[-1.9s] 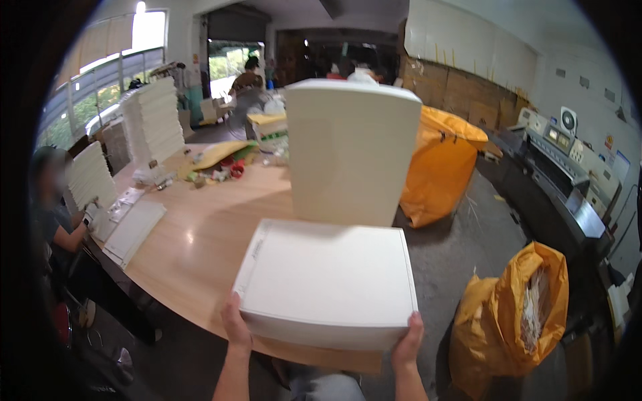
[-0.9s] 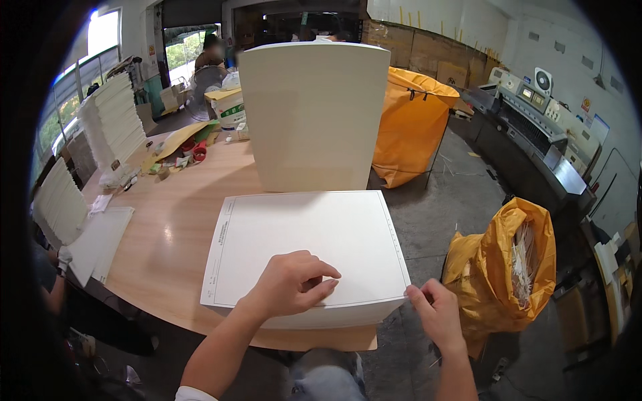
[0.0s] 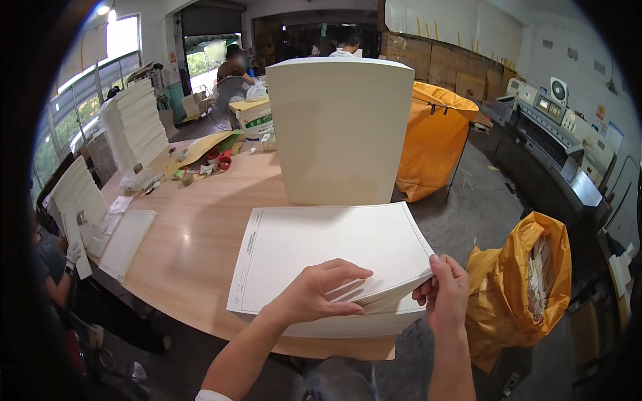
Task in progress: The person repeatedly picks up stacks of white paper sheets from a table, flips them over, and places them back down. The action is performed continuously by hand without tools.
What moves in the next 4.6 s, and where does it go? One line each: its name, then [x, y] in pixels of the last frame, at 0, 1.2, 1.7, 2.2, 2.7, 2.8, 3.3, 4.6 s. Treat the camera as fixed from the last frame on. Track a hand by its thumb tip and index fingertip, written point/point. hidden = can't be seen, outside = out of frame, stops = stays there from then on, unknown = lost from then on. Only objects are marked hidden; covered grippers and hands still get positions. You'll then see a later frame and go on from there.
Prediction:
batch of white printed sheets: [331, 256] [324, 254] [327, 253] [324, 253] [329, 254] [329, 257] [331, 285] [202, 284]
left hand: [360, 313]/[371, 274] [364, 306]/[372, 285] [362, 310]/[374, 285] [362, 312]/[376, 283] [247, 294]/[250, 280] [236, 301]/[237, 297] [253, 329]/[273, 322] [227, 312]/[223, 298]
right hand: [436, 255]/[437, 279] [431, 252]/[431, 275] [432, 253]/[431, 276] [374, 317]/[386, 299] [345, 327]/[363, 309] [343, 325]/[363, 307] [354, 327]/[370, 302] [441, 295]/[436, 293]

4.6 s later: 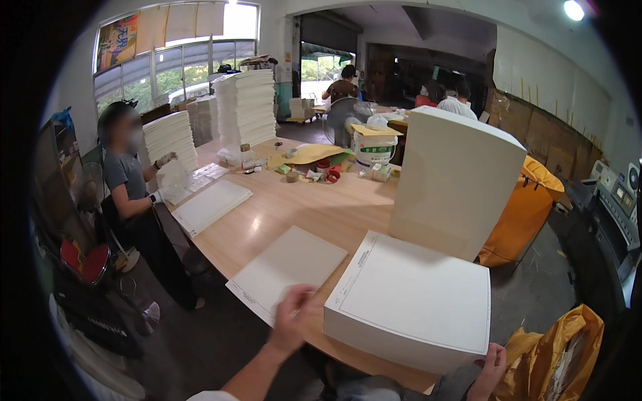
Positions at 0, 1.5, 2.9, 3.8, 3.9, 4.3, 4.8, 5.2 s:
batch of white printed sheets: [413, 291] [432, 288] [425, 288] [426, 290] [428, 289] [420, 292] [410, 316] [328, 259]
left hand: [315, 306]/[316, 294] [430, 341]/[447, 311] [430, 344]/[448, 322] [433, 341]/[456, 320] [429, 345]/[456, 331] [332, 301]/[339, 292] [330, 331]/[347, 326] [270, 304]/[276, 289]
right hand: [491, 353]/[486, 350] [513, 308]/[498, 332] [504, 308]/[498, 328] [438, 350]/[450, 339] [423, 356]/[437, 335] [417, 354]/[431, 343] [424, 352]/[438, 344] [428, 352]/[447, 338]

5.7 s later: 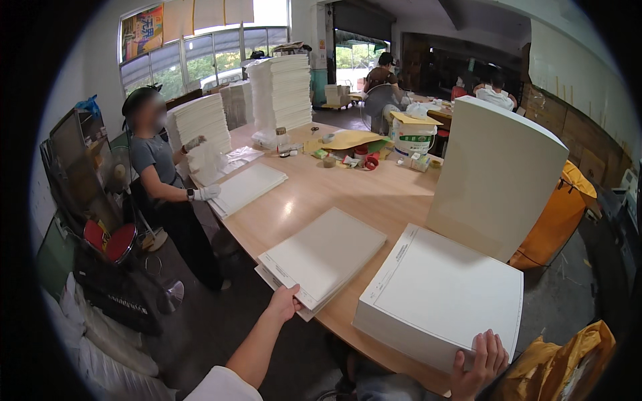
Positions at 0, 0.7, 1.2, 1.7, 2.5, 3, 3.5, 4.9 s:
batch of white printed sheets: [446, 289] [446, 289] [458, 285] [475, 287] [469, 288] [468, 288] [466, 288] [425, 304]
left hand: [297, 285]/[300, 282] [442, 317]/[455, 303] [466, 323]/[472, 317] [464, 346]/[488, 313] [469, 335]/[489, 310] [464, 337]/[485, 321] [461, 342]/[482, 323] [354, 330]/[365, 325]
right hand: [458, 354]/[479, 339] [517, 354]/[511, 353] [518, 329]/[516, 348] [537, 319]/[526, 339] [530, 317]/[518, 339] [531, 315]/[520, 337] [529, 326]/[520, 343] [454, 357]/[473, 341]

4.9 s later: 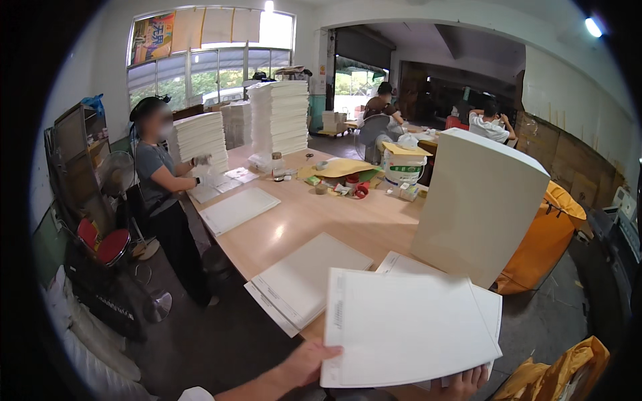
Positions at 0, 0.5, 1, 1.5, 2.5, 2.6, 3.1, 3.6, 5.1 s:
batch of white printed sheets: [406, 326] [306, 273] [311, 279] stops
batch of white printed sheets: hidden [413, 308] [413, 308] [413, 308] [447, 308] [447, 309] [441, 308] [438, 307] [431, 333]
left hand: [337, 346]/[348, 343] [278, 303]/[283, 299] [276, 310]/[279, 314] [443, 339]/[445, 338] [435, 361]/[454, 339] [441, 356]/[458, 334] [438, 361]/[451, 341] [438, 358]/[460, 340] [339, 353]/[341, 350]
right hand: [435, 376]/[453, 361] [438, 372]/[459, 354] [492, 377]/[499, 365] [489, 377]/[490, 374] [510, 337]/[502, 356] [508, 335]/[500, 355] [511, 336]/[501, 354] [512, 334]/[503, 354] [421, 373]/[436, 364]

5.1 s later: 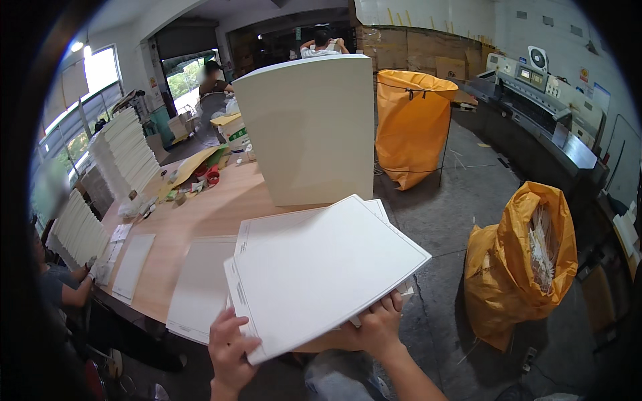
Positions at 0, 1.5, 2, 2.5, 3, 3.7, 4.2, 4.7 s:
batch of white printed sheets: [323, 273] [208, 280] [199, 285] stops
batch of white printed sheets: hidden [276, 264] [276, 264] [289, 255] [292, 256] [294, 257] stops
left hand: [254, 341]/[250, 339] [200, 321]/[207, 318] [320, 283]/[324, 270] [338, 291]/[341, 276] [339, 301]/[341, 264] [338, 293]/[340, 263] [338, 292]/[342, 265] [340, 300]/[345, 267]
right hand: [342, 315]/[351, 299] [362, 307]/[365, 287] [425, 275]/[427, 285] [400, 253]/[411, 272] [405, 242]/[409, 264] [399, 240]/[404, 263] [398, 239]/[402, 263] [396, 269]/[403, 275]

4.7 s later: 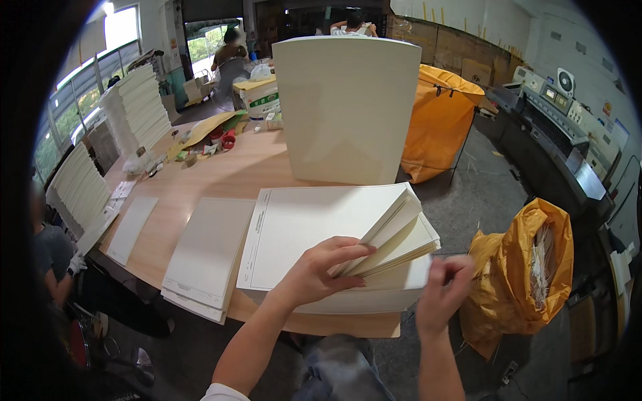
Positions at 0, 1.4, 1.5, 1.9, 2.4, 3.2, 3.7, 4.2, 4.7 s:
batch of white printed sheets: [331, 235] [316, 260] [283, 247] [198, 242] [210, 253] stops
left hand: [362, 285]/[374, 251] [249, 308]/[259, 294] [220, 304]/[228, 288] [188, 294]/[192, 286] [195, 301]/[204, 302] [356, 266]/[359, 257] [362, 292]/[368, 259] [363, 277]/[369, 250] [364, 280]/[368, 253]
right hand: [426, 260]/[430, 267] [364, 298]/[376, 280] [364, 295]/[377, 275] [365, 293]/[378, 272] [374, 297]/[385, 275] [435, 260]/[443, 279] [433, 236]/[429, 259] [425, 233]/[423, 257] [422, 235]/[423, 259]

